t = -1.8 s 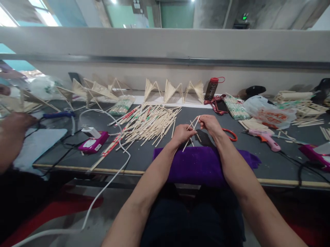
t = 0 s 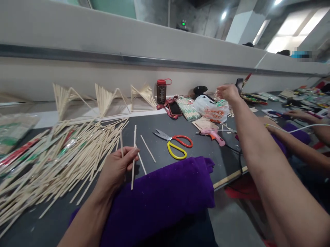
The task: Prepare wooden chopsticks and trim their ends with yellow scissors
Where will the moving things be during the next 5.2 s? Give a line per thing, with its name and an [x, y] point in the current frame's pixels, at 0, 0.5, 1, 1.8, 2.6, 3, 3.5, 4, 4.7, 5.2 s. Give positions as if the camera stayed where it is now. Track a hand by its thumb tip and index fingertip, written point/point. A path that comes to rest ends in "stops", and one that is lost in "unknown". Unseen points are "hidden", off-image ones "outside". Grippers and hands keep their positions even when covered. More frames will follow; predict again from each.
bundle of wooden chopsticks: [134, 156] [137, 159] [138, 157] [120, 163] [126, 160] [115, 165] [126, 167] [149, 168] [150, 150] [134, 150]
left hand: [140, 149]/[138, 154] [144, 152]/[141, 158] [143, 152]/[142, 156] [126, 151]/[132, 152] [138, 158]/[140, 159] [123, 153]/[129, 155] [139, 158]/[142, 162] [153, 170]/[159, 165] [144, 161]/[150, 169] [66, 157]/[74, 161]

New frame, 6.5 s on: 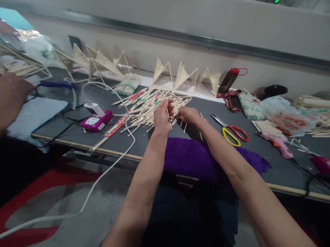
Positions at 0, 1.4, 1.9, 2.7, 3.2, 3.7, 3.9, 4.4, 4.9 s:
bundle of wooden chopsticks: [176, 115] [186, 120] [185, 116] [184, 117] [186, 117] [187, 119] [189, 116] [201, 115] [196, 119]
left hand: [168, 99]/[173, 101] [188, 109]/[188, 113] [185, 104]/[183, 112] [184, 105]/[181, 113] [185, 105]/[183, 113] [192, 111]/[187, 118] [194, 112]/[188, 119] [208, 109]/[206, 112] [202, 115]/[197, 121]
right hand: [181, 117]/[179, 116] [192, 118]/[189, 114] [191, 121]/[189, 124] [191, 122]/[190, 126] [191, 122]/[192, 125] [200, 114]/[201, 121] [196, 120]/[194, 117] [203, 123]/[205, 125] [199, 127]/[201, 125]

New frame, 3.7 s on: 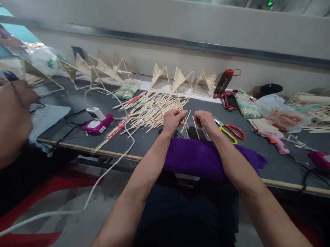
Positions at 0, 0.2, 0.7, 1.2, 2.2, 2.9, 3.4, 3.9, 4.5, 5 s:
bundle of wooden chopsticks: [184, 119] [185, 116] [197, 115] [192, 119] [205, 113] [208, 117] stops
left hand: [187, 111]/[183, 118] [189, 113]/[185, 119] [202, 109]/[201, 112] [197, 115]/[193, 121] [209, 113]/[205, 119] [208, 123]/[206, 125] [210, 123]/[205, 128] [211, 127]/[208, 129] stops
right hand: [196, 114]/[197, 120] [191, 119]/[190, 117] [199, 123]/[201, 124] [196, 127]/[198, 125] [212, 114]/[211, 114] [210, 121]/[208, 124] [210, 123]/[207, 123] [210, 122]/[208, 123] [209, 125]/[209, 127] [208, 124]/[205, 123]

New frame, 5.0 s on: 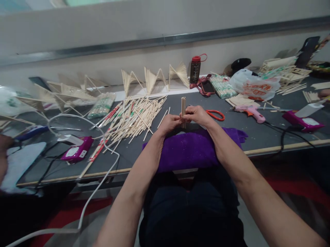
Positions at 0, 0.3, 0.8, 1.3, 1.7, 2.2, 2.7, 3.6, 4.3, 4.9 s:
bundle of wooden chopsticks: [184, 113] [182, 111] [183, 112] [182, 110] [189, 106] [191, 105] [196, 103] [191, 106] [186, 105] [175, 115]
right hand: [183, 118]/[181, 118] [182, 117]/[180, 118] [183, 119]/[181, 118] [182, 116]/[182, 119] [185, 109]/[186, 112] [187, 107]/[188, 108] [194, 102]/[193, 103] [187, 107]/[188, 108] [183, 107]/[183, 111] [175, 120]/[175, 123]

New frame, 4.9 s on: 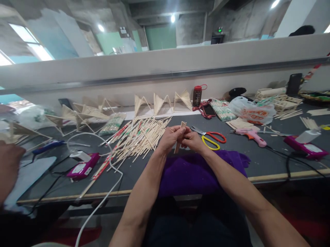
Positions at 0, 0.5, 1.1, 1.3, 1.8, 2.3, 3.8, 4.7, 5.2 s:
bundle of wooden chopsticks: [180, 137] [173, 133] [173, 134] [175, 134] [170, 133] [178, 134] [176, 135] stops
yellow and red handled scissors: [209, 137] [209, 137] [209, 137] [209, 137] [209, 137] [209, 137] [206, 136] [199, 118] [194, 119]
left hand: [186, 128]/[190, 131] [169, 119]/[171, 119] [166, 123]/[169, 122] [169, 123]/[172, 122] [170, 121]/[172, 122] [183, 128]/[185, 129] [182, 127]/[183, 128] [179, 125]/[180, 125] [180, 126]/[180, 127]
right hand: [180, 141]/[180, 144] [178, 146]/[179, 150] [181, 139]/[179, 142] [180, 139]/[180, 143] [187, 136]/[185, 138] [201, 131]/[197, 129] [209, 134]/[211, 134] [200, 122]/[203, 116] [191, 121]/[191, 115]

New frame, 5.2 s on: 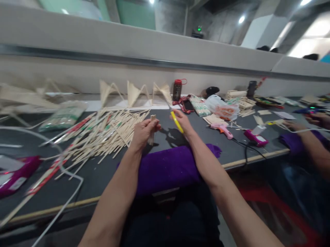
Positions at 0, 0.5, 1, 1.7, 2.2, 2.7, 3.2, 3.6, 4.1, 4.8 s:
bundle of wooden chopsticks: [152, 129] [152, 131] [154, 134] [160, 137] [161, 136] [160, 137] [161, 138] [161, 138] stops
yellow and red handled scissors: [173, 114] [170, 115] [178, 129] [184, 134] [184, 134] stops
left hand: [158, 121]/[158, 123] [157, 123]/[159, 125] [160, 126]/[163, 128] [167, 132]/[169, 137] [167, 133]/[169, 138] [168, 133]/[169, 138] [169, 134]/[170, 139] [171, 135]/[170, 140] [171, 135]/[171, 141] [172, 137]/[172, 143]
right hand: [170, 117]/[170, 110] [168, 121]/[167, 113] [178, 141]/[174, 122] [183, 145]/[179, 127] [184, 146]/[180, 128] [184, 147]/[180, 128] [186, 143]/[178, 129] [188, 140]/[180, 130] [186, 143]/[180, 130] [185, 148]/[179, 131]

